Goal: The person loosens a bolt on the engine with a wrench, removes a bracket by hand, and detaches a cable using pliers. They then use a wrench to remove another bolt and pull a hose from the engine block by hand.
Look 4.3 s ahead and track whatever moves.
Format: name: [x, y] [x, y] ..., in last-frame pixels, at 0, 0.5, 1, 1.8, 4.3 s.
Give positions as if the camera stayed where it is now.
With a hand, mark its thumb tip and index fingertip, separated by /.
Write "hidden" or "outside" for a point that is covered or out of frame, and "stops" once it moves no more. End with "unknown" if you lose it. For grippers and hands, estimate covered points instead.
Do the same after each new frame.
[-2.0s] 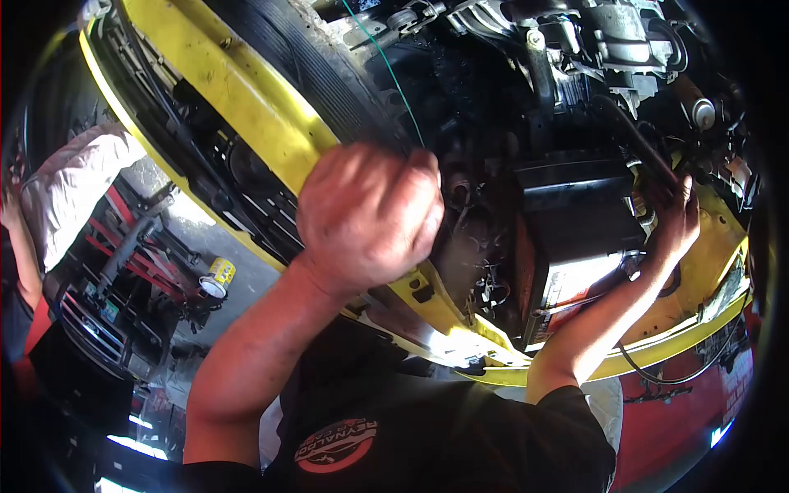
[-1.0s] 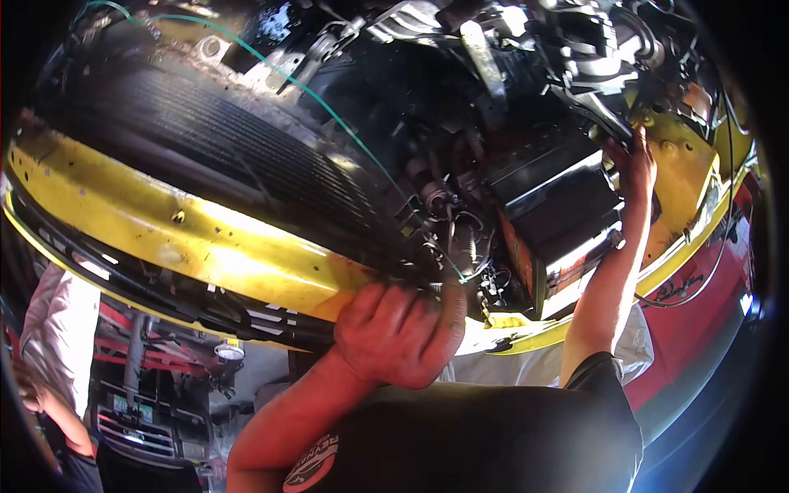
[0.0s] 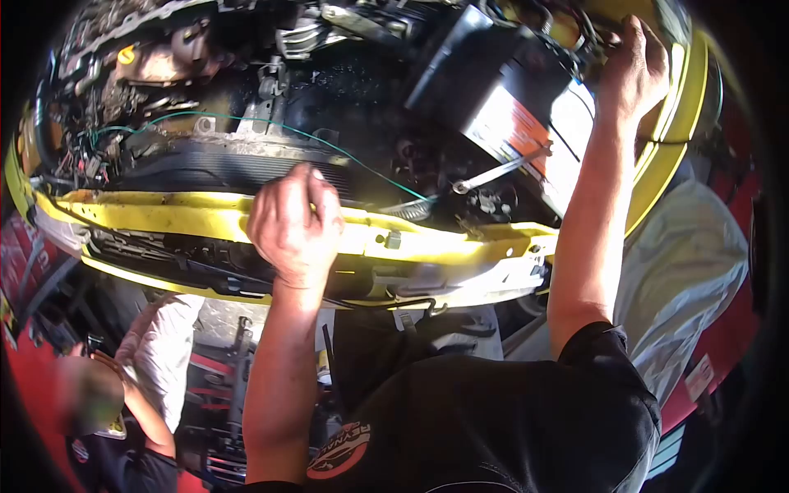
left hand: [307, 172]/[306, 167] [325, 165]/[299, 160] [333, 161]/[309, 154] [343, 204]/[330, 184] [300, 130]/[296, 122]
right hand: [623, 20]/[621, 20] [595, 301]/[598, 292] [560, 238]/[567, 227] [550, 232]/[562, 224] [495, 235]/[491, 238]

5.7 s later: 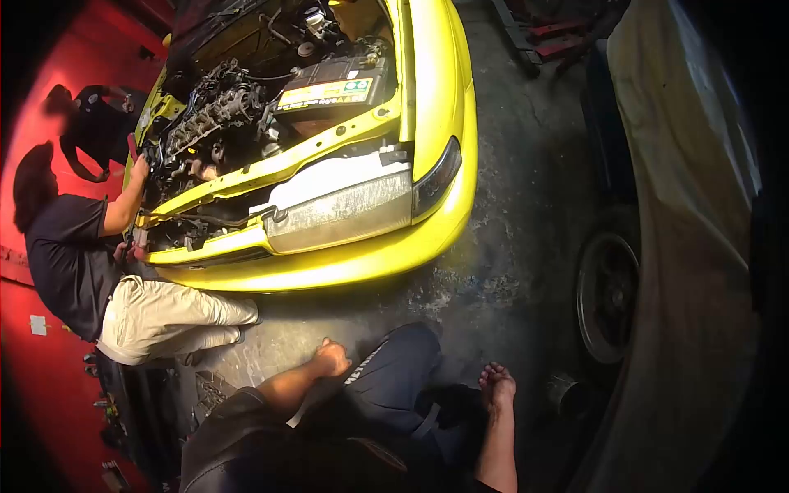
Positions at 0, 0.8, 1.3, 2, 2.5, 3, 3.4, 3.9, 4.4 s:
small bent metal bracket: hidden hidden [379, 52] [317, 68] [312, 66] [307, 64] [304, 64] [308, 65] hidden
left hand: [349, 363]/[342, 358] [362, 279]/[355, 301] [310, 84]/[315, 82] [309, 190]/[309, 193] [325, 202]/[325, 203] [335, 214]/[334, 214] [342, 215]/[341, 216] [348, 212]/[347, 212] [330, 195]/[329, 197]
right hand: [492, 373]/[495, 364] [469, 338]/[457, 344] [359, 52]/[362, 70] [315, 73]/[316, 68] [317, 75]/[325, 71] [319, 80]/[327, 76] [321, 81]/[328, 76] [322, 81]/[328, 75] [314, 75]/[312, 67]

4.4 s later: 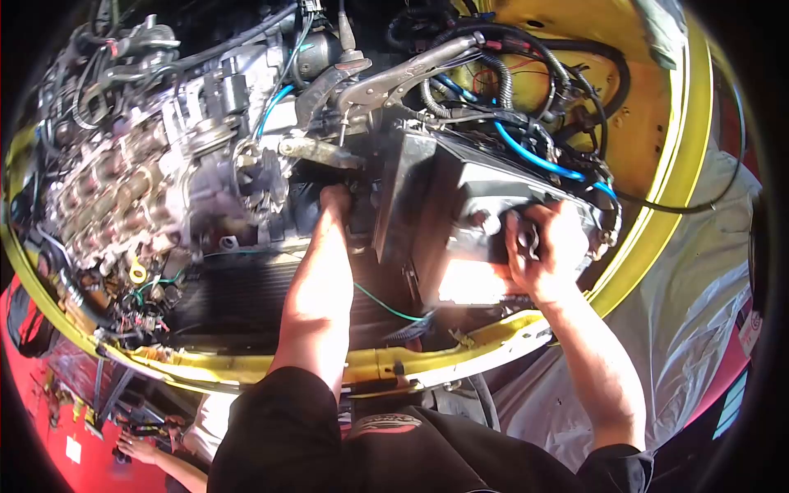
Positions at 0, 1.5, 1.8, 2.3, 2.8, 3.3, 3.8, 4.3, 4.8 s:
small bent metal bracket: hidden [579, 290] [460, 306] [444, 153] [466, 165] [463, 151] [460, 153] [498, 126] [435, 158]
left hand: [352, 185]/[347, 182] [551, 324]/[501, 308] [434, 331]/[399, 319] [359, 203]/[357, 185] [398, 203]/[391, 192] [399, 191]/[383, 177] [409, 192]/[415, 187] [317, 256]/[299, 234] [430, 205]/[403, 167]
right hand: [513, 216]/[526, 213] [578, 328]/[516, 279] [453, 283]/[401, 290] [428, 106]/[373, 145] [454, 117]/[362, 163] [458, 100]/[373, 143] [457, 106]/[377, 152] [513, 73]/[395, 103] [418, 181]/[379, 160]

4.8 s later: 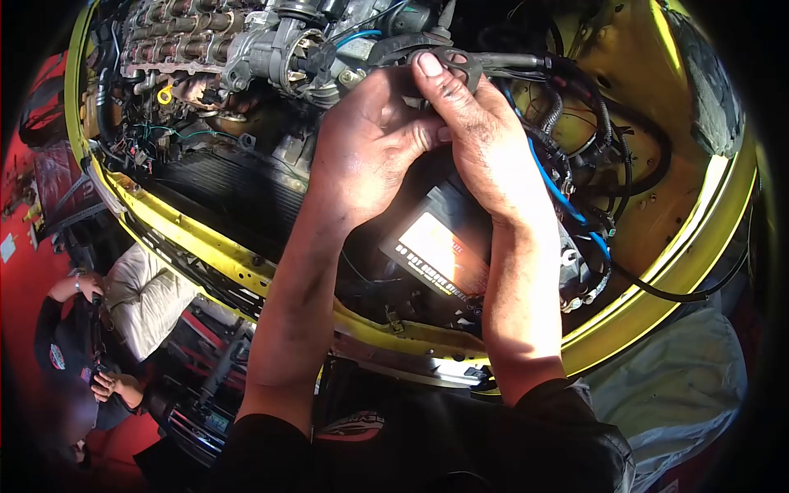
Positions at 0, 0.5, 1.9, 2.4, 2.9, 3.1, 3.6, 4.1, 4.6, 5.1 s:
small bent metal bracket: [455, 68] hidden [393, 77] hidden hidden hidden hidden hidden [419, 63] [400, 86]
left hand: [433, 116]/[428, 81] [370, 122]/[356, 125] [374, 102]/[373, 96] [398, 101]/[383, 90] [356, 97]/[354, 92] [359, 89]/[356, 83] [366, 84]/[363, 79] [373, 100]/[364, 94] [396, 112]/[388, 99] [385, 104]/[378, 98]
right hand: [430, 55]/[412, 63] [480, 42]/[467, 34] [404, 86]/[434, 62] [449, 58]/[462, 51] [514, 290]/[551, 263] [520, 291]/[541, 268] [508, 307]/[516, 295] [510, 301]/[534, 291] [422, 74]/[447, 58] [407, 73]/[407, 85]

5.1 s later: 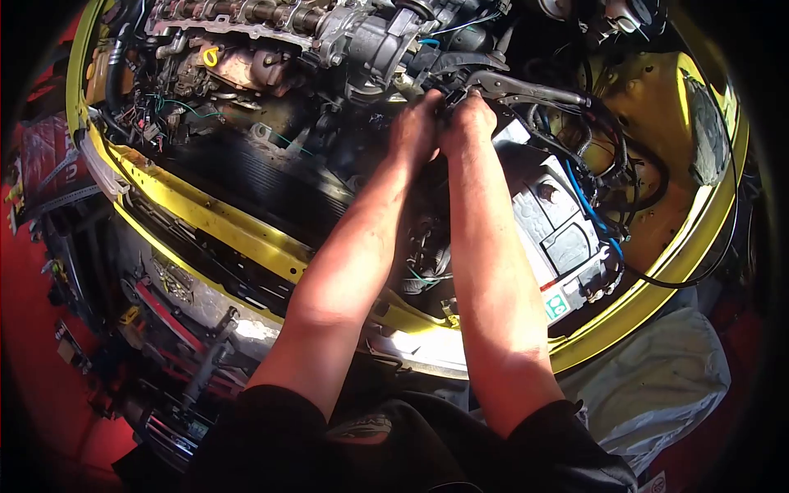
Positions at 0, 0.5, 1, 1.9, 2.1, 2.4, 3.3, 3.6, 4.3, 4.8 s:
small bent metal bracket: [457, 97] [448, 112] [459, 113] [460, 112] [459, 111] [461, 112] [455, 115] [453, 116] [452, 119] hidden
left hand: [452, 113]/[440, 105] [416, 97]/[423, 93] [439, 94]/[443, 97] [446, 85]/[450, 98] [448, 87]/[451, 98] [448, 87]/[454, 95] [433, 91]/[442, 92] [433, 100]/[445, 97] [442, 93]/[447, 103] [450, 102]/[447, 104]
right hand: [469, 87]/[462, 97] [453, 98]/[454, 98] [463, 104]/[460, 104] [464, 111]/[462, 112] [460, 102]/[457, 106] [467, 106]/[455, 100] [466, 110]/[462, 109] [449, 112]/[455, 119] [445, 130]/[454, 133] [435, 144]/[446, 136]

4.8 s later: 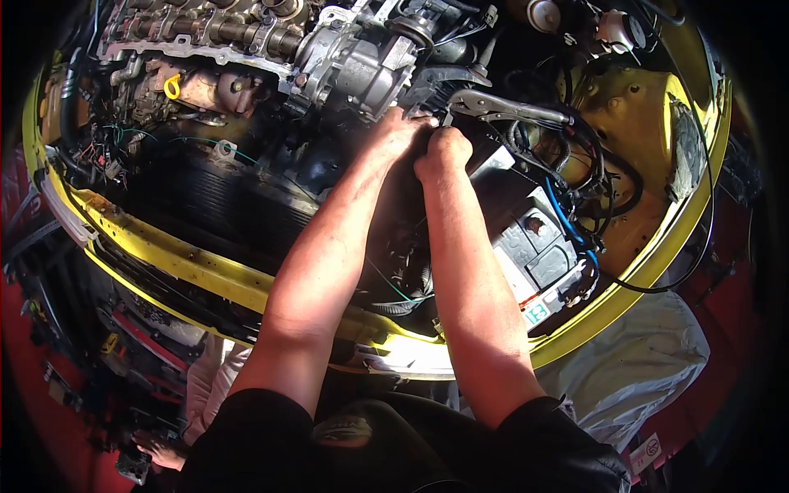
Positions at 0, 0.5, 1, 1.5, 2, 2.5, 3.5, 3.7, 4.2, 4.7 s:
right hand: [414, 163]/[424, 153] [421, 137]/[423, 142] [419, 138]/[418, 142] [418, 138]/[417, 146] [420, 135]/[416, 142] [419, 135]/[416, 141] [413, 159]/[425, 155] [413, 158]/[424, 155] [410, 142]/[413, 145] [414, 137]/[416, 143]

